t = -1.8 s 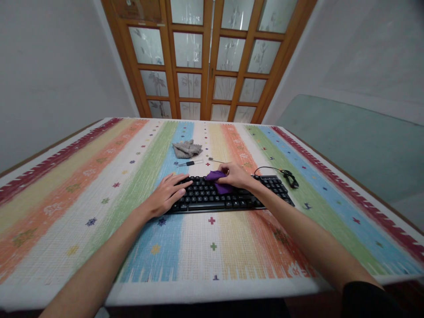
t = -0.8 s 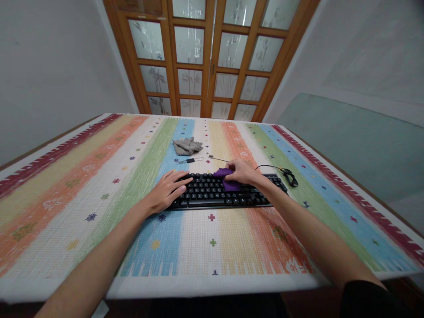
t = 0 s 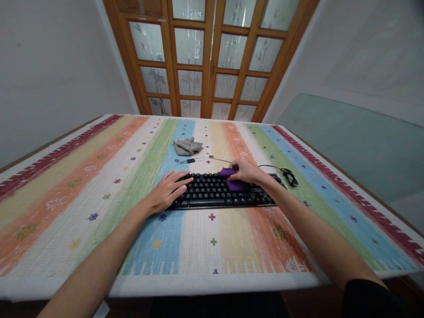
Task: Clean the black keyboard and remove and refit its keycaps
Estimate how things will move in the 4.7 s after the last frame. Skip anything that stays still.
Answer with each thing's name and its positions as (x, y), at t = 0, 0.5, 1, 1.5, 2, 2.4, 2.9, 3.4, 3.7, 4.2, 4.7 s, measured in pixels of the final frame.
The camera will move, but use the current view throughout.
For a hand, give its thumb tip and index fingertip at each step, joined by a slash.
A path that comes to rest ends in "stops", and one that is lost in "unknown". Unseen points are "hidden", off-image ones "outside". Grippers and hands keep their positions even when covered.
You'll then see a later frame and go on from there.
purple cleaning cloth: (231, 178) (235, 177) (238, 178) (243, 179) (250, 177) (259, 176) (254, 179) (256, 178) (259, 179) (263, 176) (266, 178)
left hand: (184, 187)/(194, 180) (184, 188)/(194, 180) (184, 187)/(194, 180) (184, 188)/(194, 180) (184, 188)/(194, 180) (185, 188)/(194, 180) (184, 188)/(193, 180) (185, 188)/(193, 180) (185, 187)/(193, 180) (183, 187)/(193, 179) (178, 180)/(188, 173)
right hand: (229, 179)/(233, 176) (232, 176)/(236, 174) (235, 179)/(238, 177) (239, 179)/(245, 178) (248, 176)/(251, 174) (253, 174)/(261, 173) (249, 179)/(256, 177) (253, 176)/(257, 176) (253, 179)/(258, 178) (259, 176)/(265, 176) (262, 177)/(267, 177)

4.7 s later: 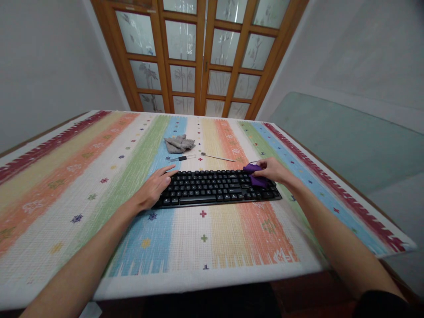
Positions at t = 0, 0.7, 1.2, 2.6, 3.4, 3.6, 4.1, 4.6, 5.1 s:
purple cleaning cloth: (256, 174) (261, 174) (265, 173) (270, 173) (273, 174) (275, 176) (277, 180) (274, 176) (244, 166)
left hand: (168, 178)/(179, 171) (162, 171)/(169, 170) (164, 172)/(170, 171) (165, 173)/(170, 172) (164, 173)/(170, 172) (164, 173)/(169, 172) (165, 173)/(170, 172) (164, 173)/(170, 172) (157, 166)/(167, 166)
right hand: (253, 174)/(257, 173) (253, 173)/(261, 173) (259, 172)/(264, 171) (267, 172)/(269, 171) (268, 174)/(273, 174) (269, 177)/(276, 176) (270, 179)/(276, 178) (269, 174)/(273, 174) (241, 165)/(244, 162)

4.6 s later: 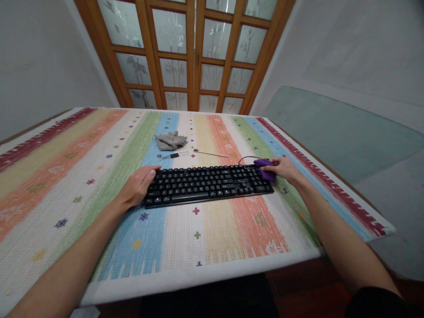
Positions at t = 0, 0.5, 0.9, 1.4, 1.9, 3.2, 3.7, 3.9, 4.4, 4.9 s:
purple cleaning cloth: (266, 170) (236, 161) (170, 178) (151, 182) (154, 181) (170, 180) (177, 170) (179, 169) (170, 182) (177, 177)
left hand: (154, 171)/(161, 170) (146, 165)/(158, 165) (147, 172)/(155, 165) (142, 170)/(153, 164) (145, 170)/(154, 165) (155, 182)/(158, 164) (155, 182)/(158, 164) (155, 182)/(158, 164) (156, 183)/(159, 166) (157, 184)/(160, 168)
right hand: (261, 168)/(265, 168) (233, 160)/(236, 157) (167, 176)/(168, 173) (151, 180)/(149, 179) (157, 178)/(153, 176) (170, 179)/(173, 177) (178, 169)/(172, 166) (180, 172)/(178, 175) (175, 185)/(171, 183) (179, 175)/(179, 178)

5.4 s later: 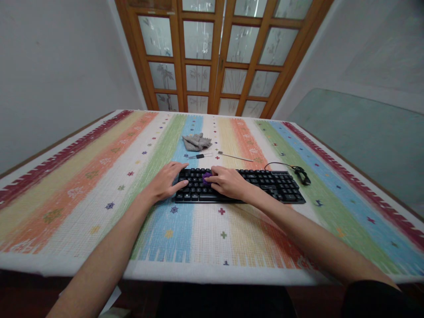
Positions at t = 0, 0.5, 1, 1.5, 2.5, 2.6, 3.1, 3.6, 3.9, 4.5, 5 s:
purple cleaning cloth: (207, 177) (213, 178) (213, 179) (217, 180) (225, 181) (226, 181) (228, 181) (236, 178) (236, 182) (241, 181) (244, 182)
right hand: (210, 183)/(206, 183) (217, 176)/(211, 174) (217, 180)/(216, 181) (223, 184)/(216, 182) (228, 183)/(224, 183) (229, 180)/(224, 180) (233, 184)/(226, 183) (239, 175)/(230, 172) (239, 184)/(231, 183) (245, 181)/(236, 178) (247, 180)/(240, 180)

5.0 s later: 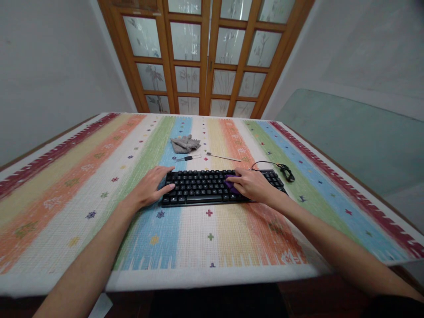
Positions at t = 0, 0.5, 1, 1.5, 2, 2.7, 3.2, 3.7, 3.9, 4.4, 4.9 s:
purple cleaning cloth: (231, 182) (233, 181) (238, 180) (239, 183) (242, 182) (256, 171) (249, 180) (255, 176) (255, 178) (263, 178) (271, 175)
right hand: (233, 180)/(228, 180) (237, 185)/(229, 182) (241, 182)/(232, 178) (242, 180)/(235, 178) (247, 184)/(240, 183) (263, 175)/(252, 170) (255, 183)/(248, 181) (261, 178)/(253, 174) (260, 183)/(251, 179) (266, 174)/(261, 176) (266, 177)/(263, 169)

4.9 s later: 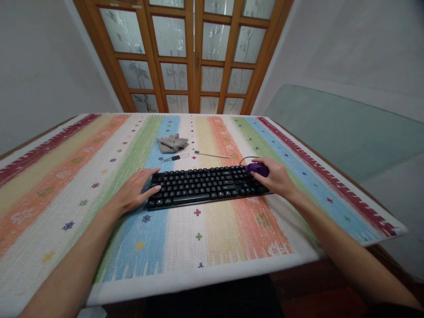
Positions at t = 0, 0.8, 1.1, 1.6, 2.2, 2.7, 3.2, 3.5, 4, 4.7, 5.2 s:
purple cleaning cloth: (257, 170) (248, 176) (260, 172) (255, 176) (259, 174) (270, 170) (264, 176) (274, 170) (271, 178) (221, 173) (155, 191)
left hand: (159, 187)/(160, 171) (159, 187)/(160, 172) (160, 187)/(160, 171) (159, 187)/(160, 172) (159, 187)/(161, 171) (159, 186)/(159, 172) (159, 186)/(159, 172) (159, 186)/(159, 172) (159, 186)/(160, 172) (155, 183)/(159, 170) (149, 180)/(156, 169)
right hand: (253, 172)/(250, 165) (250, 176)/(245, 179) (260, 174)/(253, 172) (259, 177)/(250, 179) (264, 177)/(254, 179) (271, 172)/(262, 171) (270, 177)/(261, 177) (272, 172)/(266, 172) (274, 179)/(267, 180) (223, 176)/(214, 173) (160, 191)/(154, 195)

